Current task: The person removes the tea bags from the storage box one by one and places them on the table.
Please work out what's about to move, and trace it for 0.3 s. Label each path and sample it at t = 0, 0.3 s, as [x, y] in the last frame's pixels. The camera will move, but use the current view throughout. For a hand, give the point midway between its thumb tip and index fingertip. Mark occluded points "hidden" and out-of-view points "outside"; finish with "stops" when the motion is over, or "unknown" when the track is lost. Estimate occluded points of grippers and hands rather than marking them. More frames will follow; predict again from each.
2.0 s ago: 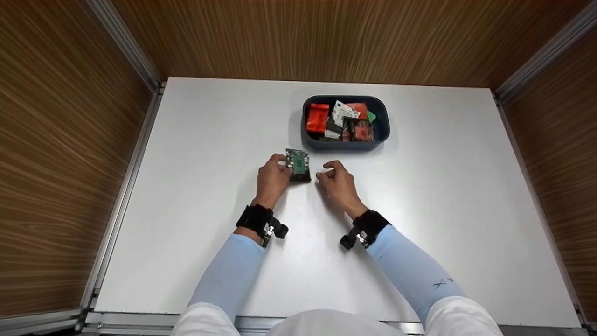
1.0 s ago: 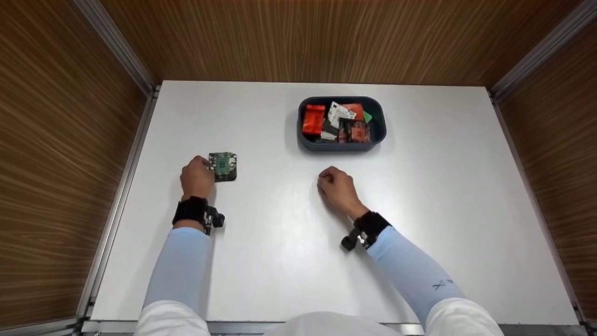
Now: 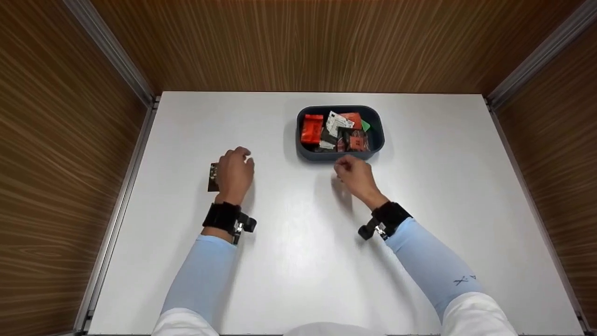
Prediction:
left hand: [257, 155] [300, 148]
right hand: [340, 165] [353, 146]

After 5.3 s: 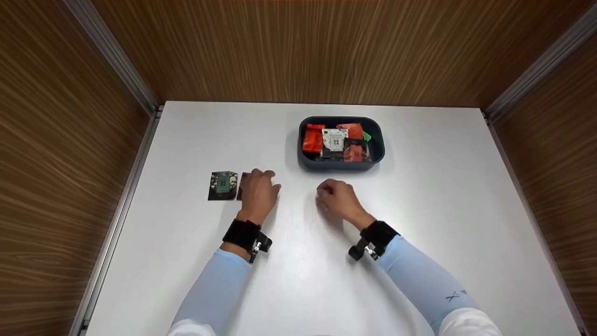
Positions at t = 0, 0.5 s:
left hand: [283, 178] [333, 154]
right hand: [324, 189] [362, 141]

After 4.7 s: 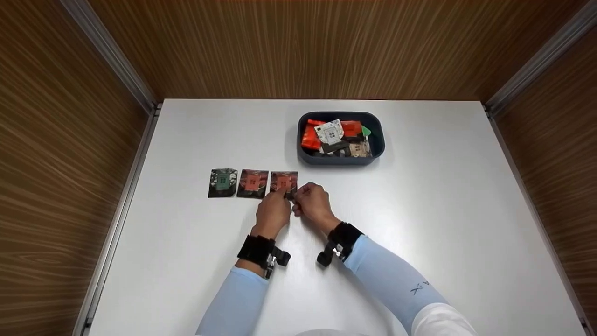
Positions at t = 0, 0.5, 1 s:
left hand: [291, 191] [290, 190] [305, 159]
right hand: [302, 194] [309, 190] [340, 153]

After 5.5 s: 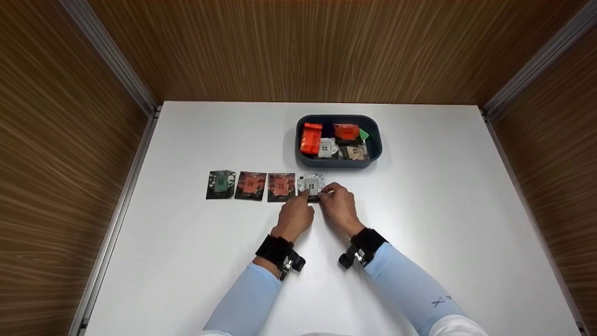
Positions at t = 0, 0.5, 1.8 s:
left hand: [315, 195] [313, 195] [340, 151]
right hand: [326, 192] [328, 191] [356, 133]

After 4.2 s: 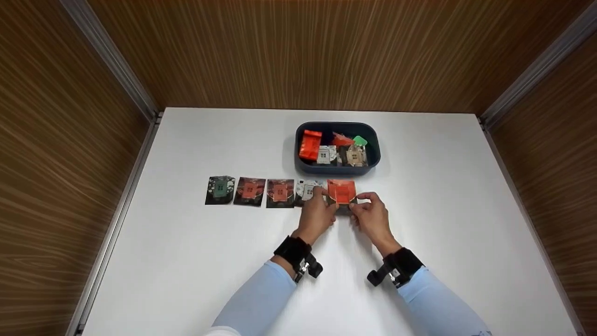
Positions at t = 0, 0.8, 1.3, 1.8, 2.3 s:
left hand: [339, 197] [339, 207] [341, 203] [336, 171] [334, 154]
right hand: [358, 199] [355, 198] [357, 198] [360, 171] [352, 152]

